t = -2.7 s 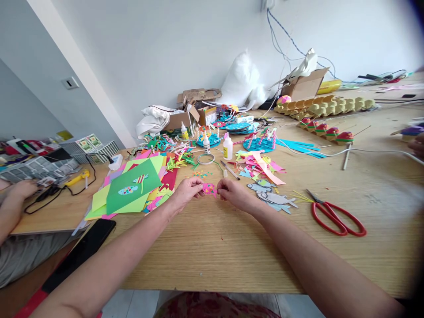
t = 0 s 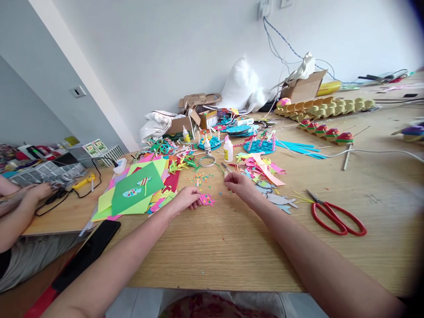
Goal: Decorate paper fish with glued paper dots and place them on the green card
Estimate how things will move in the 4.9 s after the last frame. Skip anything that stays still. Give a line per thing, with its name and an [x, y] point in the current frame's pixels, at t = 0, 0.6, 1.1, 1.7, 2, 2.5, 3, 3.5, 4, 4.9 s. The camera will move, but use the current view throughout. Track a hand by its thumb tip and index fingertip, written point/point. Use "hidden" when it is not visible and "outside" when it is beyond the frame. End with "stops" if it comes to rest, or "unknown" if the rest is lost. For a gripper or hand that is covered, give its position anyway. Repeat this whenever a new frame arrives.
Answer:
red-handled scissors: [333, 215] [333, 215] [333, 215] [333, 215] [333, 215] [333, 215] [322, 213] [320, 204] [304, 205] [310, 208]
left hand: [201, 198]/[202, 201] [201, 197]/[204, 201] [200, 198]/[204, 201] [199, 196]/[203, 199] [199, 195]/[203, 199] [199, 195]/[204, 200] [208, 180]/[213, 182] [239, 156]/[245, 158] [248, 160]/[246, 157] [251, 156]/[251, 160]
right hand: [228, 185]/[226, 183] [224, 194]/[219, 197] [220, 199]/[218, 203] [220, 203]/[219, 208] [220, 205]/[219, 209] [239, 188]/[239, 194] [322, 210]/[327, 217] [321, 205]/[323, 202] [300, 203]/[302, 200] [301, 201]/[303, 207]

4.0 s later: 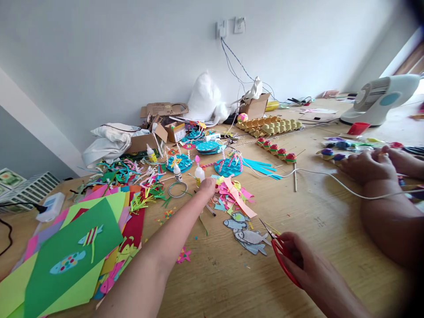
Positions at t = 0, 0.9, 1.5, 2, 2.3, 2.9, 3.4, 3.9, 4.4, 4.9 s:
red-handled scissors: [280, 252] [285, 256] [250, 231] [248, 241] [245, 243] [239, 273] [234, 271] [238, 268] [250, 294] [254, 289]
small red paper strip: hidden hidden hidden [228, 237] [229, 240] [222, 268] [219, 266] [213, 252] [222, 249] [227, 250]
left hand: [220, 185]/[218, 181] [224, 190]/[224, 194] [229, 224]/[229, 230] [223, 235]/[224, 242] [212, 234]/[213, 238] [219, 269]/[221, 274] [216, 266]/[217, 275] [210, 254]/[210, 259] [222, 245]/[221, 249] [227, 245]/[226, 250]
right hand: [276, 251]/[276, 243] [277, 251]/[277, 251] [235, 232]/[246, 222] [233, 240]/[241, 232] [230, 242]/[238, 236] [224, 269]/[232, 261] [218, 266]/[228, 259] [224, 263]/[232, 262] [235, 280]/[243, 292] [238, 276]/[246, 290]

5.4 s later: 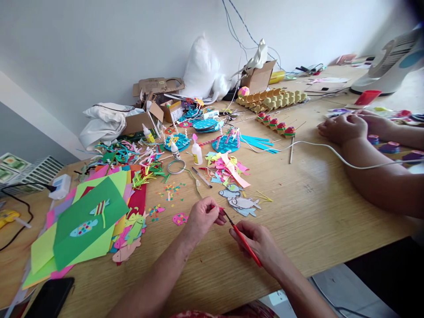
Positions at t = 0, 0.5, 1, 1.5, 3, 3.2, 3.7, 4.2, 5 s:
red-handled scissors: [242, 239] [241, 238] [240, 227] [234, 211] [231, 234] [232, 234] [232, 232] [231, 232] [259, 226]
small red paper strip: [221, 212] [219, 211] [218, 210] [219, 214] [211, 209] [212, 209] [214, 209] [213, 210] [225, 209]
left hand: [220, 209]/[221, 212] [220, 207]/[220, 212] [217, 207]/[218, 212] [219, 216]/[218, 220] [215, 208]/[213, 211] [216, 207]/[214, 211] [217, 206]/[215, 210] [216, 209]/[214, 211] [222, 205]/[228, 207]
right hand: [230, 231]/[238, 243] [229, 229]/[238, 241] [229, 225]/[232, 226] [221, 214]/[227, 208] [219, 227]/[227, 238] [219, 226]/[227, 237] [223, 226]/[229, 237] [222, 225]/[228, 235] [256, 221]/[262, 231]

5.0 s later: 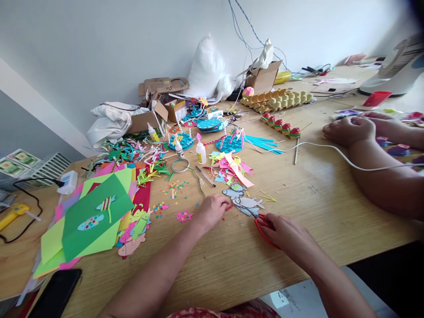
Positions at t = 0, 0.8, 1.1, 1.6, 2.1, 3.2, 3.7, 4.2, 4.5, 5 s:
red-handled scissors: [262, 226] [268, 225] [268, 224] [277, 222] stops
tiny red paper dot: hidden hidden hidden hidden hidden [200, 207] [195, 206] [190, 207] [188, 209] [186, 211]
left hand: [225, 204]/[231, 206] [218, 208]/[220, 213] [217, 207]/[219, 211] [219, 210]/[221, 212] [216, 207]/[219, 209] [201, 208]/[199, 205] [194, 208]/[194, 212] [187, 209]/[188, 213] [186, 209]/[187, 213] [171, 221]/[177, 221]
right hand: [259, 220]/[266, 231] [268, 220]/[273, 227] [270, 221]/[274, 226] [240, 215]/[237, 218] [238, 217]/[236, 222] [202, 210]/[201, 212] [198, 208]/[197, 211] [194, 208]/[192, 211] [193, 208]/[191, 213] [190, 212]/[189, 217]

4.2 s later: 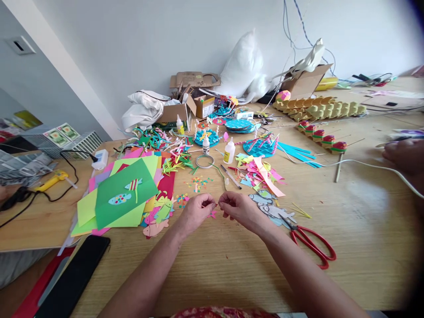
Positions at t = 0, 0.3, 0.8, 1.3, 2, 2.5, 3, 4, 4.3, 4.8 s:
tiny red paper dot: [217, 204] [216, 205] [211, 207] [205, 209] [203, 209] [204, 208] hidden hidden hidden hidden
left hand: [214, 205]/[214, 209] [214, 205]/[214, 209] [195, 214]/[200, 214] [191, 217]/[203, 214] stops
right hand: [223, 205]/[220, 208] [221, 205]/[219, 210] [215, 208]/[213, 213] [209, 209]/[209, 213] [207, 208]/[208, 211] [206, 207]/[207, 208] [210, 203]/[209, 207] [208, 209]/[206, 212] stops

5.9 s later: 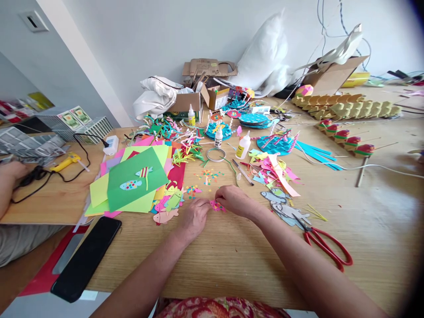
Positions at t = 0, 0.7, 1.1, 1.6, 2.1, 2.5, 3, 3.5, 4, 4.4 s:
left hand: [204, 209]/[215, 207] [204, 210]/[215, 208] [199, 206]/[211, 206] [196, 206]/[207, 207] [198, 211]/[213, 207] [199, 212]/[215, 207] [201, 205]/[212, 203] [208, 203]/[212, 203] [211, 204]/[214, 205] [210, 198]/[212, 190]
right hand: [220, 200]/[217, 204] [220, 198]/[218, 202] [241, 206]/[239, 213] [245, 215]/[239, 220] [220, 202]/[216, 206] [219, 201]/[216, 206] [231, 199]/[227, 199] [228, 207]/[225, 207] stops

